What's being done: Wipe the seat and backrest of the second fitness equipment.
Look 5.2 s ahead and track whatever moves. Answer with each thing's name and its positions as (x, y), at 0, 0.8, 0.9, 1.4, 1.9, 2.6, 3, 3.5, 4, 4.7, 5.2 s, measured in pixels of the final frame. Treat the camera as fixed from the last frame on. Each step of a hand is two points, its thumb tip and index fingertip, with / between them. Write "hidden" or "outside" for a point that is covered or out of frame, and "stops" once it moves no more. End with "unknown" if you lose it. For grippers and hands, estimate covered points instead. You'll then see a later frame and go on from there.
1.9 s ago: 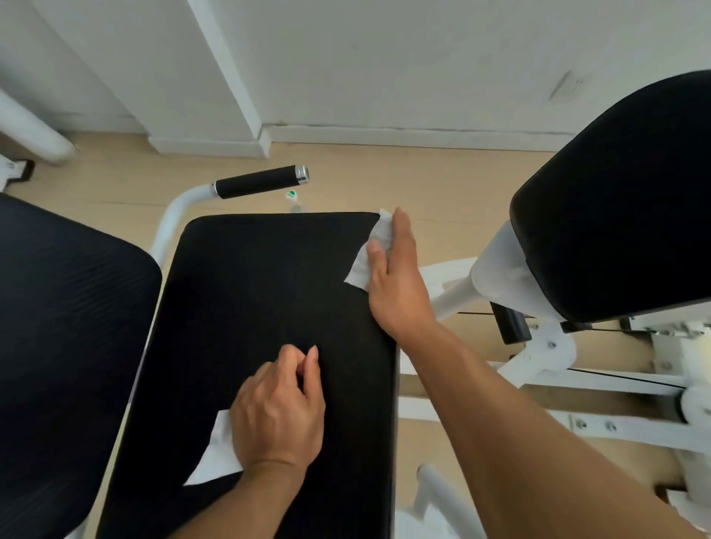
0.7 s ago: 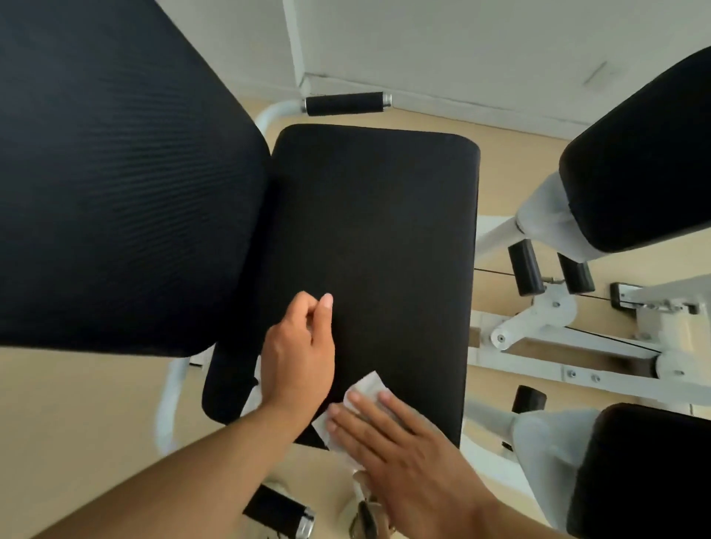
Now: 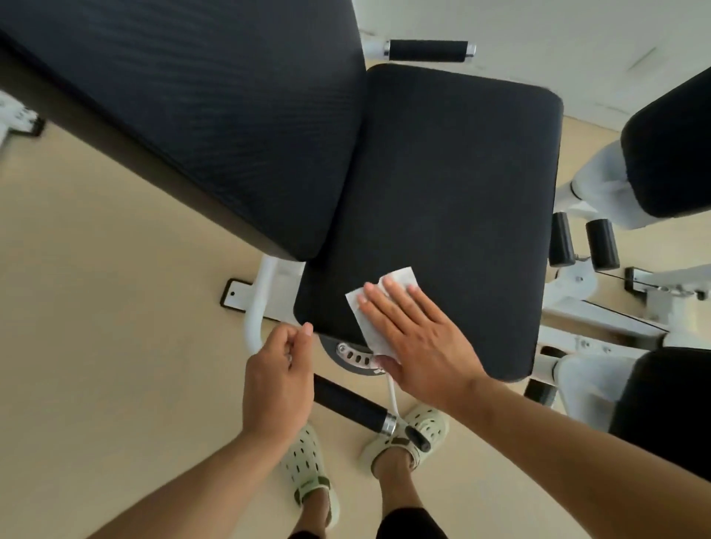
white cleaning wipe: (380, 309) (302, 378) (332, 393) (339, 396) (285, 371) outside hidden outside hidden hidden outside
white cleaning wipe: (292, 391) (208, 496) hidden hidden hidden outside outside outside outside hidden hidden
black swivelling thigh pad: (667, 411) (667, 411) (667, 411) (667, 411) (667, 411) (667, 411) (667, 411) (607, 406) (577, 433) (535, 418) (557, 444)
left hand: (307, 324)/(306, 359) (224, 362)/(230, 390) (232, 370)/(237, 398) (241, 377)/(244, 409) (256, 415)/(258, 453) outside outside outside outside outside outside
right hand: (376, 355)/(370, 295) (305, 392)/(316, 360) (329, 404)/(344, 388) (332, 410)/(345, 395) (280, 381)/(302, 370) outside unknown

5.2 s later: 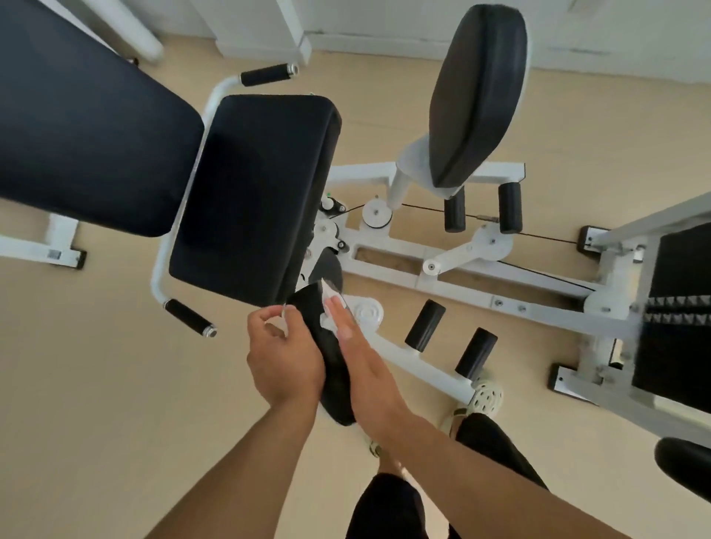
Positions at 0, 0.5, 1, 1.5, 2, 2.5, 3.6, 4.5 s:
white cleaning wipe: (331, 304) (352, 317) (367, 340) (354, 336) (336, 331) (313, 321) (352, 367) (364, 303)
black swivelling thigh pad: (330, 356) (314, 339) (310, 337) (315, 334) (319, 329) (349, 334) (340, 311) (331, 304)
left hand: (283, 307)/(284, 310) (296, 281)/(301, 280) (299, 280)/(308, 277) (289, 284)/(304, 278) (274, 301)/(289, 285) (266, 319)/(278, 304) (303, 266)/(311, 267) (334, 256)/(336, 266)
right hand: (334, 321)/(321, 302) (352, 342)/(353, 305) (368, 346)/(357, 330) (364, 294)/(351, 310) (332, 368)/(336, 323) (320, 339)/(322, 292) (354, 359)/(350, 339) (363, 294)/(345, 303)

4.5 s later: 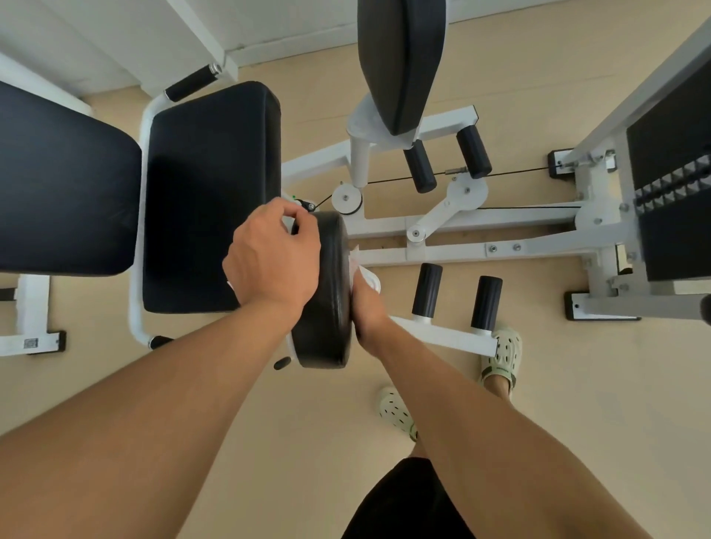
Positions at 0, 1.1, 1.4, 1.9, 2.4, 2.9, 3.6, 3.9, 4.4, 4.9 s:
white cleaning wipe: (354, 267) (337, 310) (347, 255) (316, 306) (387, 305) (376, 332) (337, 211) (248, 118) (230, 155) (200, 111)
white cleaning wipe: hidden hidden hidden hidden hidden hidden (231, 363) (203, 299) (171, 224) (149, 172)
black swivelling thigh pad: (324, 291) (322, 315) (327, 319) (333, 325) (353, 346) (350, 349) (426, 310) (426, 310) hidden hidden
left hand: (301, 206)/(307, 217) (290, 234)/(298, 237) (295, 231)/(303, 232) (277, 274)/(284, 272) (270, 318)/(282, 317) (305, 368)/(310, 374) (233, 271)/(240, 272) (203, 232)/(206, 233) (196, 190)/(193, 188) (184, 125)/(185, 126)
right hand: (349, 254)/(335, 276) (347, 286)/(345, 263) (340, 246)/(325, 274) (327, 304)/(307, 265) (374, 301)/(377, 322) (369, 330)/(360, 321) (343, 178)/(344, 209) (248, 83)/(254, 117) (222, 168)/(222, 151) (194, 112)/(200, 89)

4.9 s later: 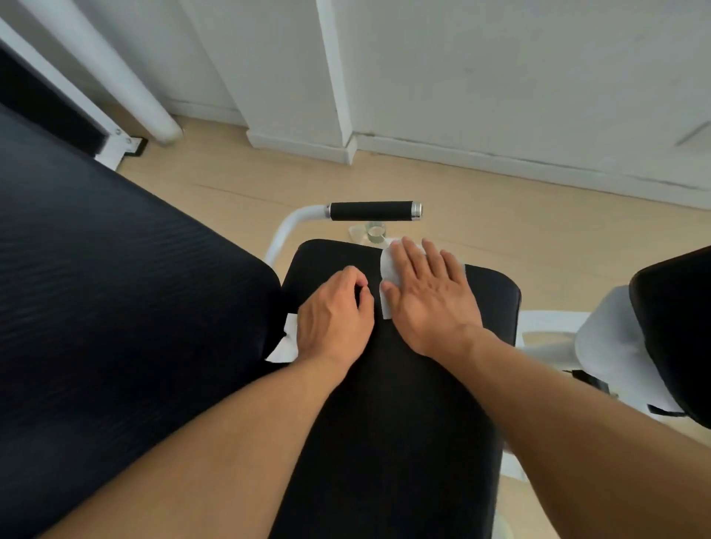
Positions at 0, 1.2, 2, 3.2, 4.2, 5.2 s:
white cleaning wipe: (392, 272) (344, 211) (359, 204) (349, 210) (402, 445) (498, 409)
white cleaning wipe: (286, 341) (283, 322) (284, 326) (284, 325) (280, 321) hidden
left hand: (363, 286)/(362, 286) (337, 244)/(333, 254) (340, 241)/(322, 232) (332, 243)/(322, 238) (338, 256)/(323, 245) (376, 434)/(376, 434)
right hand: (389, 278)/(400, 240) (345, 217)/(353, 211) (353, 210)/(356, 201) (368, 216)/(348, 205) (369, 511)/(361, 449) (526, 400)/(501, 370)

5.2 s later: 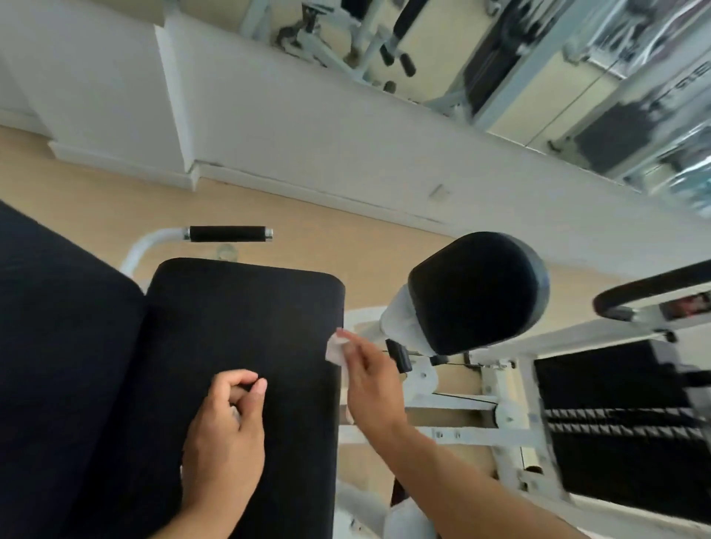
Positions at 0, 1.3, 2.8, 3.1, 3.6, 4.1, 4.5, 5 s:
white cleaning wipe: (337, 350) (557, 291) (612, 293) (580, 283) (532, 239) (512, 227) (512, 248) (507, 278)
black swivelling thigh pad: (478, 293) (451, 315) (430, 337) (434, 331) (407, 258) (388, 268) stops
left hand: (261, 383)/(261, 383) (522, 281)/(498, 285) (541, 263)/(527, 264) (535, 256)/(529, 260) (499, 202)/(475, 207) (510, 217)/(500, 240) (487, 209)/(469, 226) (514, 215)/(491, 228)
right hand: (350, 339)/(336, 327) (532, 279)/(556, 303) (605, 268)/(603, 275) (576, 273)/(572, 264) (534, 246)/(520, 230) (521, 234)/(515, 215) (500, 265)/(510, 243) (497, 266)/(498, 266)

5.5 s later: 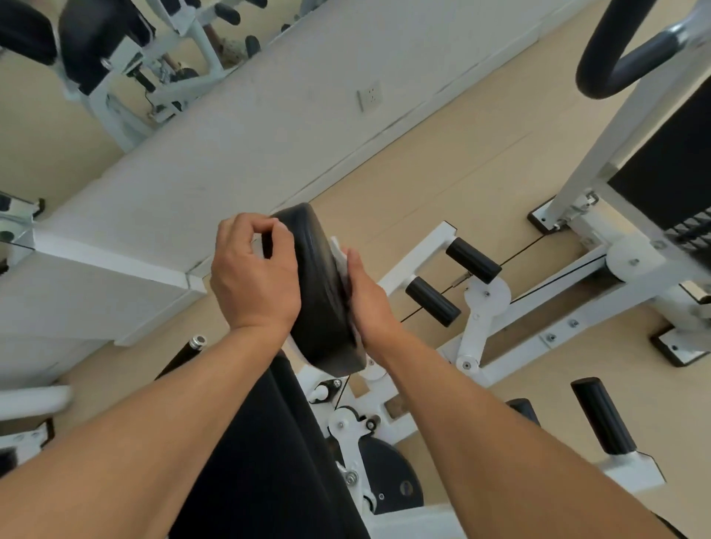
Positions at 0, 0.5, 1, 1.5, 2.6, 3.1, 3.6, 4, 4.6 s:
white cleaning wipe: (340, 264) (329, 251) (339, 207) (350, 243) (304, 175) (356, 275) (337, 303) (410, 342) (265, 218)
black swivelling thigh pad: (317, 289) (322, 292) (310, 275) (314, 265) (304, 268) (315, 281) (307, 270) (336, 294) (342, 322)
left hand: (275, 225)/(281, 230) (269, 235)/(283, 217) (281, 214)/(296, 199) (285, 207)/(300, 193) (279, 212)/(295, 199) (274, 229)/(283, 209) (273, 246)/(283, 227) (272, 249)/(281, 235) (278, 257)/(280, 244)
right hand: (351, 249)/(329, 261) (336, 247)/(317, 282) (337, 214)/(330, 210) (335, 254)/(349, 242) (317, 182)/(299, 169) (350, 275)/(331, 288) (321, 351)/(334, 305) (396, 344)/(384, 348) (297, 238)/(277, 255)

